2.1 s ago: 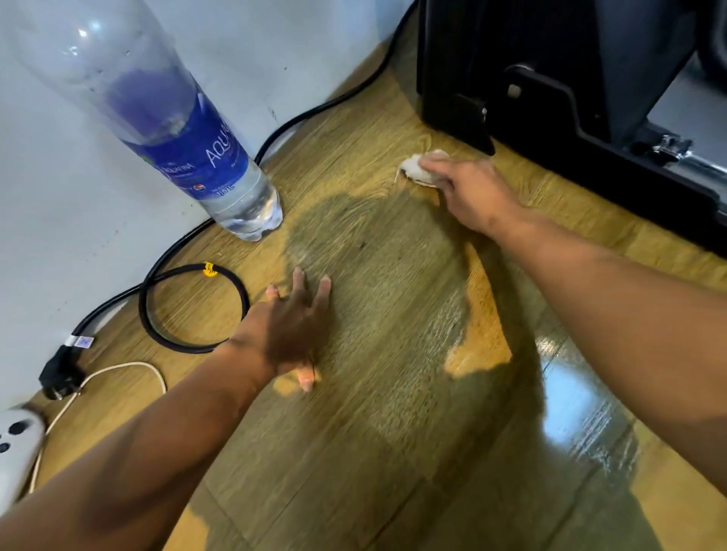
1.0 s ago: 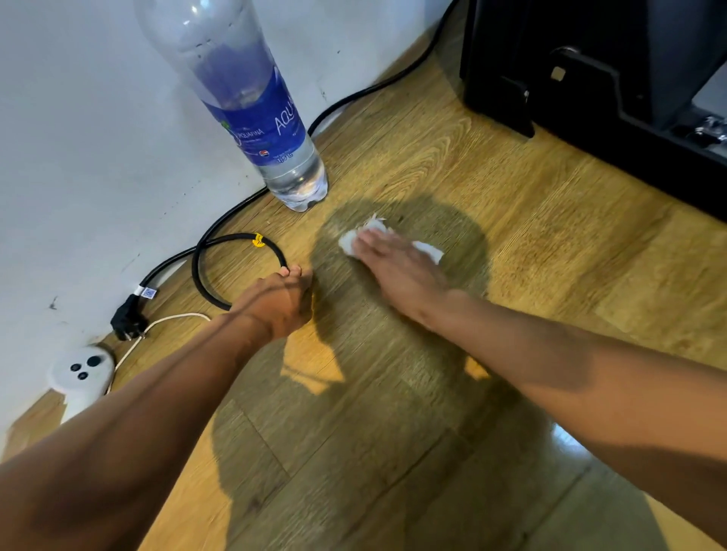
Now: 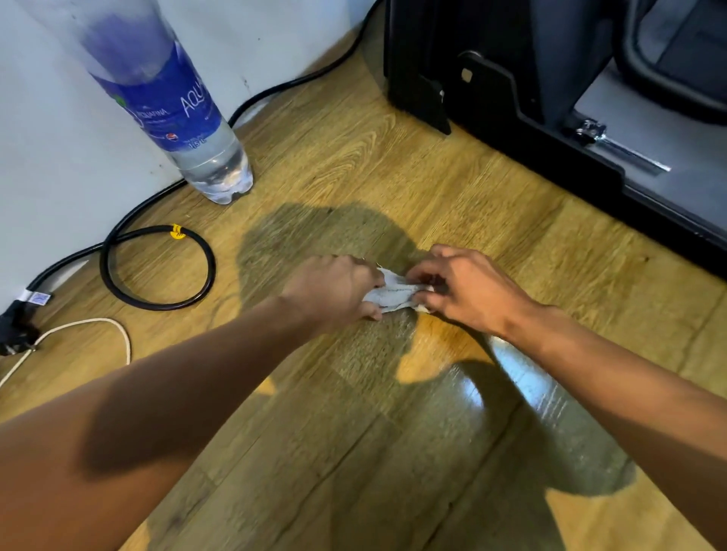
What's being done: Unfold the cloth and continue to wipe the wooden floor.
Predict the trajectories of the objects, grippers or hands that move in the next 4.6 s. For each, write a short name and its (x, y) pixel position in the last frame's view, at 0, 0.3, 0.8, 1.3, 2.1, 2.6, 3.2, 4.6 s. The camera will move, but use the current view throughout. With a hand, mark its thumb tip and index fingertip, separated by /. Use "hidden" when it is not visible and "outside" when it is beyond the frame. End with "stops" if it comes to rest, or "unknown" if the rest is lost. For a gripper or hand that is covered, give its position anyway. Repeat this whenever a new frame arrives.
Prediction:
small white cloth: (395, 292) (422, 257) (424, 304) (468, 144) (418, 271) (442, 162) (431, 284) (392, 170)
left hand: (385, 309)/(386, 274) (402, 251)/(408, 226) (416, 313)/(406, 303) (433, 126)/(449, 119) (391, 223)/(393, 210) (428, 67)/(428, 74) (426, 255)/(420, 259) (346, 222)/(330, 177)
right hand: (412, 296)/(404, 274) (435, 247)/(434, 237) (448, 299)/(443, 292) (493, 131)/(494, 109) (452, 217)/(439, 202) (502, 62)/(503, 58) (473, 260)/(468, 254) (412, 173)/(390, 158)

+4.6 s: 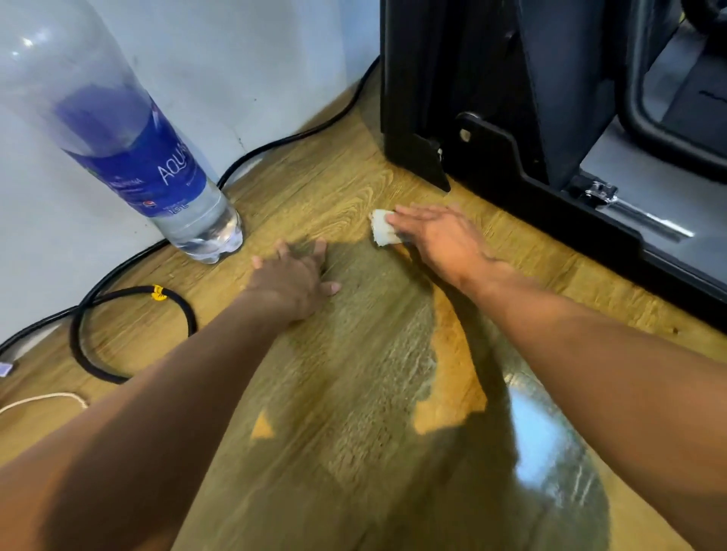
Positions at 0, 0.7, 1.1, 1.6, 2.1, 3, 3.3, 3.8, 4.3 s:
small white cloth: (389, 227) (342, 219) (304, 265) (221, 424) (261, 454) (366, 294) (444, 225) (383, 307) (339, 422)
left hand: (339, 283)/(324, 234) (315, 278)/(313, 236) (246, 300)/(252, 269) (231, 306)/(255, 263) (267, 317)/(256, 268) (297, 352)/(303, 255) (297, 351)/(303, 254) (297, 350)/(303, 253) (294, 352)/(323, 266)
right hand: (410, 231)/(387, 215) (360, 254)/(340, 233) (310, 307)/(292, 282) (263, 445)/(226, 425) (314, 460)/(270, 442) (398, 312)/(373, 294) (462, 271)/(442, 237) (418, 350)/(386, 309) (391, 437)/(365, 411)

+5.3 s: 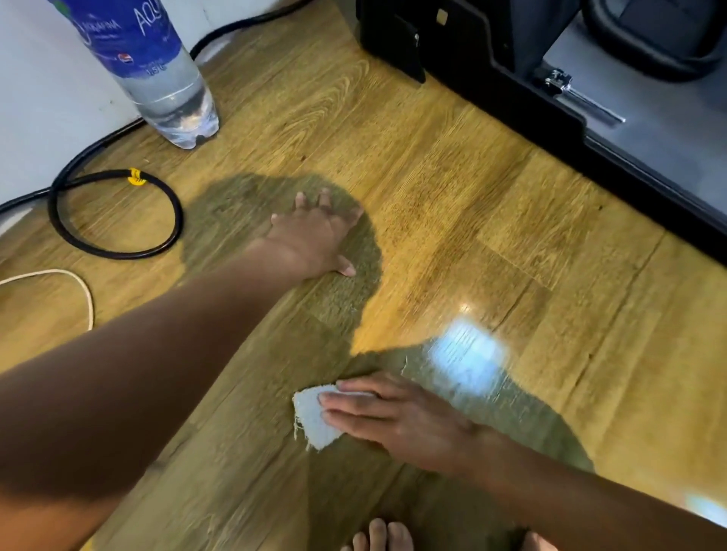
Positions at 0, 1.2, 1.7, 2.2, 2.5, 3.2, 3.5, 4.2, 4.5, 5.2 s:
small white cloth: (321, 412) (448, 177) (487, 151) (508, 155) (523, 171) (486, 253) (467, 296) (455, 382) (521, 244) (504, 258)
left hand: (351, 270)/(359, 203) (383, 268)/(377, 218) (380, 266)/(393, 190) (379, 266)/(393, 192) (383, 268)/(393, 191) (381, 269)/(394, 198) (379, 265)/(410, 202) (429, 302)/(453, 226) (430, 301)/(454, 225) (457, 305)/(473, 224)
right hand: (363, 404)/(333, 394) (463, 215)/(450, 184) (505, 185)/(493, 155) (519, 197)/(509, 168) (551, 196)/(536, 170) unknown

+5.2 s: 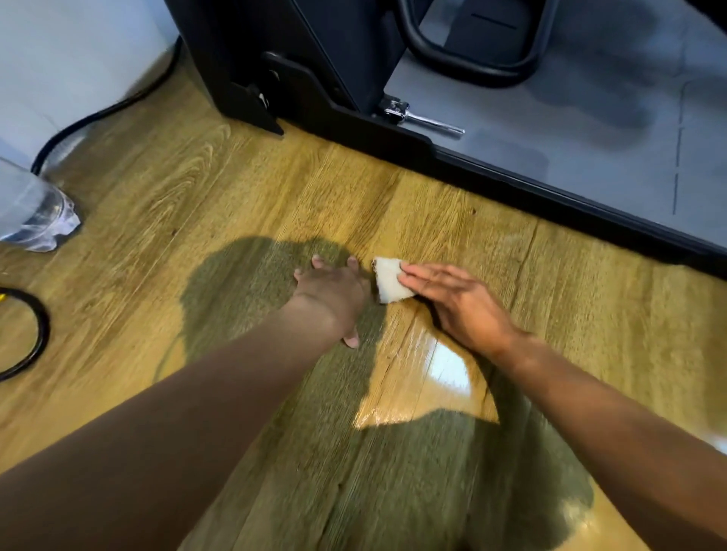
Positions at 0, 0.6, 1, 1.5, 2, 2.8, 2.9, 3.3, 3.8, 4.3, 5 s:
small white cloth: (394, 281) (465, 226) (414, 347) (411, 426) (446, 439) (438, 375) (468, 306) (460, 310) (496, 285) (479, 331) (497, 367)
left hand: (353, 341)/(354, 256) (352, 341)/(352, 252) (352, 343)/(350, 255) (352, 345)/(350, 256) (355, 344)/(344, 282) (414, 363)/(428, 265) stops
right hand: (435, 292)/(410, 265) (499, 248)/(476, 223) (461, 357)/(430, 327) (461, 436)/(420, 414) (504, 438)/(461, 410) (495, 390)/(453, 361) (508, 325)/(478, 298) (501, 325)/(470, 303) (536, 293)/(511, 268) (520, 350)/(490, 328) (537, 432)/(502, 389)

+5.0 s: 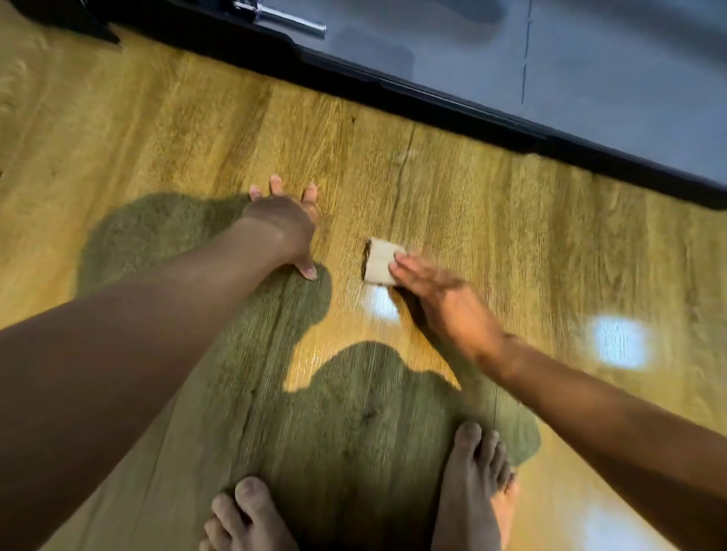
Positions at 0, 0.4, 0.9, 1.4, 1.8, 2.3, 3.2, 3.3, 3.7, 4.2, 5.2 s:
small white cloth: (385, 262) (393, 285) (405, 224) (421, 173) (416, 180) (427, 198) (411, 389) (427, 342) (447, 378) (448, 339) (452, 195)
left hand: (312, 275)/(312, 176) (366, 275)/(356, 199) (360, 275)/(363, 191) (357, 274)/(360, 192) (357, 275)/(359, 195) (359, 271)/(360, 194) (360, 271)/(361, 190) (360, 272)/(361, 192) (356, 274)/(363, 192) (356, 266)/(392, 188) (361, 263)/(414, 193)
right hand: (423, 310)/(389, 279) (435, 315)/(402, 285) (444, 252)/(416, 216) (446, 192)/(430, 170) (448, 181)/(429, 164) (448, 212)/(432, 194) (454, 384)/(425, 372) (473, 345)/(439, 329) (488, 380)/(461, 371) (489, 335)/(461, 314) (493, 192)/(474, 173)

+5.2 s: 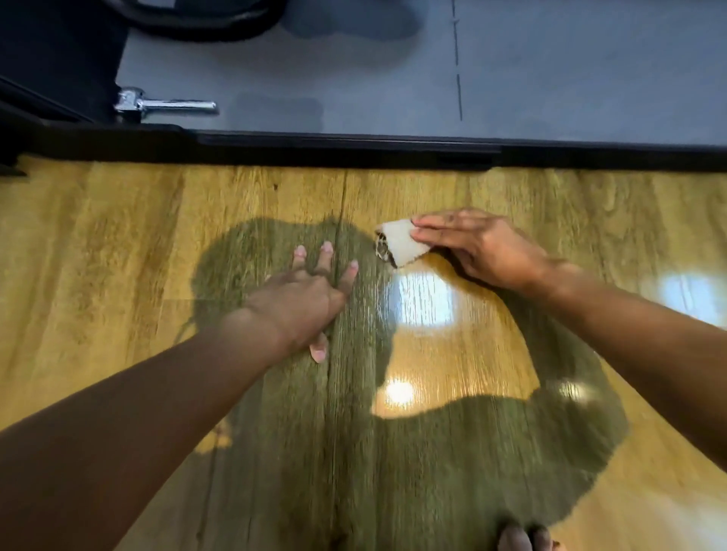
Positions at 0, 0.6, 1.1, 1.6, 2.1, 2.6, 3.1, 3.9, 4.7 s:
small white cloth: (403, 242) (433, 245) (451, 335) (461, 371) (469, 245) (474, 227) (489, 191) (467, 493) (506, 418)
left hand: (314, 344)/(353, 255) (320, 350)/(355, 257) (318, 352)/(354, 257) (379, 350)/(397, 256) (369, 351)/(402, 251) (365, 348)/(396, 248) (363, 342)/(398, 248) (371, 356)/(401, 249) (470, 355)/(458, 260)
right hand: (449, 230)/(423, 213) (466, 268)/(441, 233) (487, 352)/(466, 320) (501, 381)/(469, 348) (495, 248)/(474, 221) (499, 233)/(483, 219) (520, 201)/(502, 181) (518, 504)/(476, 490) (569, 445)/(522, 413)

